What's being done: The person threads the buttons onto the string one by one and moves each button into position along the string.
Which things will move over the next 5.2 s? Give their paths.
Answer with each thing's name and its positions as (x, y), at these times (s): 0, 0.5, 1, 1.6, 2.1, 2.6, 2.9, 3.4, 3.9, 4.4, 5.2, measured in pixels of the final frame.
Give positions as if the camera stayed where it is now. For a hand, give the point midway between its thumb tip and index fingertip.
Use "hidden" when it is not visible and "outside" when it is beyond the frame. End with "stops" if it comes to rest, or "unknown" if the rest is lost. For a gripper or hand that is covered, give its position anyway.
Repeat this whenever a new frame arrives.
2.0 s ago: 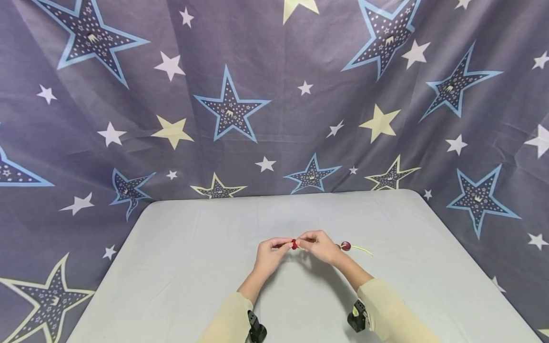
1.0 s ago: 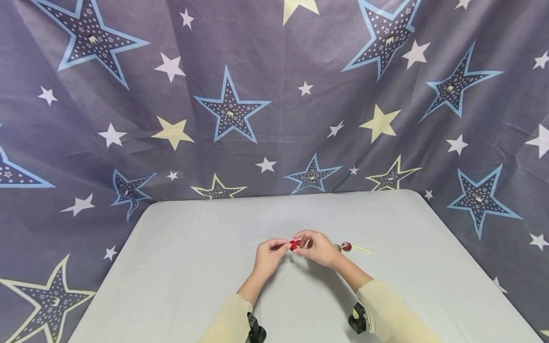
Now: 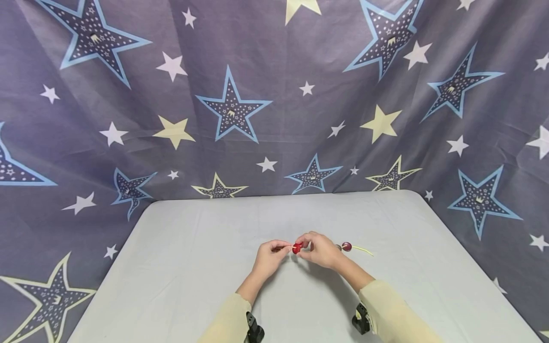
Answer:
yellow string: (292, 247) (294, 248) (295, 247) (296, 248) (299, 248) stops
red button: (296, 249) (300, 250) (303, 249) (306, 250) (309, 249) stops
right hand: (292, 249) (294, 249) (297, 249) (301, 250) (303, 250) (305, 250) stops

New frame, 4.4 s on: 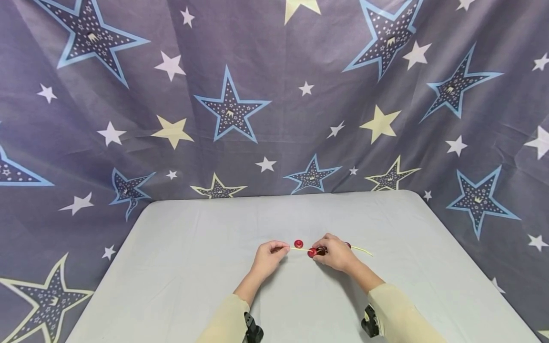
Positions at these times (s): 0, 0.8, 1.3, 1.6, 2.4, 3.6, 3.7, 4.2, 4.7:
left hand: (284, 247) (285, 246) (286, 245) (287, 244) (290, 245) (291, 247) (291, 247) (294, 244) (295, 243)
right hand: (307, 253) (308, 250) (301, 245) (298, 245) (291, 246) (296, 246) (296, 245) (300, 242) (301, 241)

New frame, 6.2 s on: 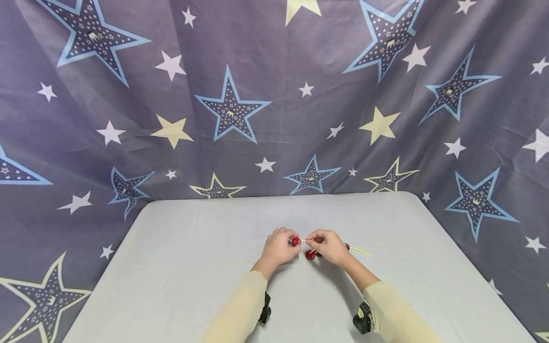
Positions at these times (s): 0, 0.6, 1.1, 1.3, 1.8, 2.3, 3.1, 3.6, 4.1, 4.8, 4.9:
yellow string: (304, 240) (301, 240) (299, 240) (299, 240) (296, 240) stops
red button: (296, 241) (292, 238) (285, 236) (285, 238) (285, 240) (287, 241) (289, 243) (290, 244) (291, 241) stops
left hand: (293, 242) (288, 239) (283, 236) (280, 237) (279, 238) (282, 240) stops
right hand: (301, 241) (297, 241) (296, 241) (296, 241) (293, 241) (291, 241) stops

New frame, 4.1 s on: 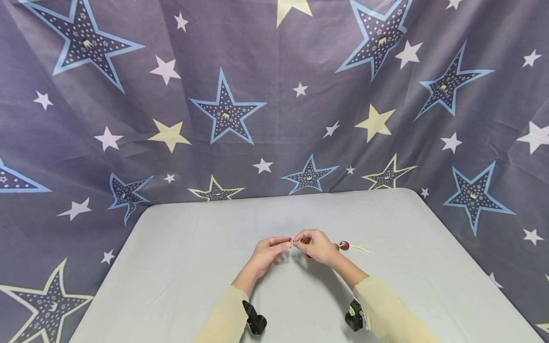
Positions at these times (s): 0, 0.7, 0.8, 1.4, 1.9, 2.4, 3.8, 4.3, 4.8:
red button: (290, 241) (290, 240) (290, 240) (291, 242) (291, 242) (290, 241) (293, 246) (297, 248) (302, 249)

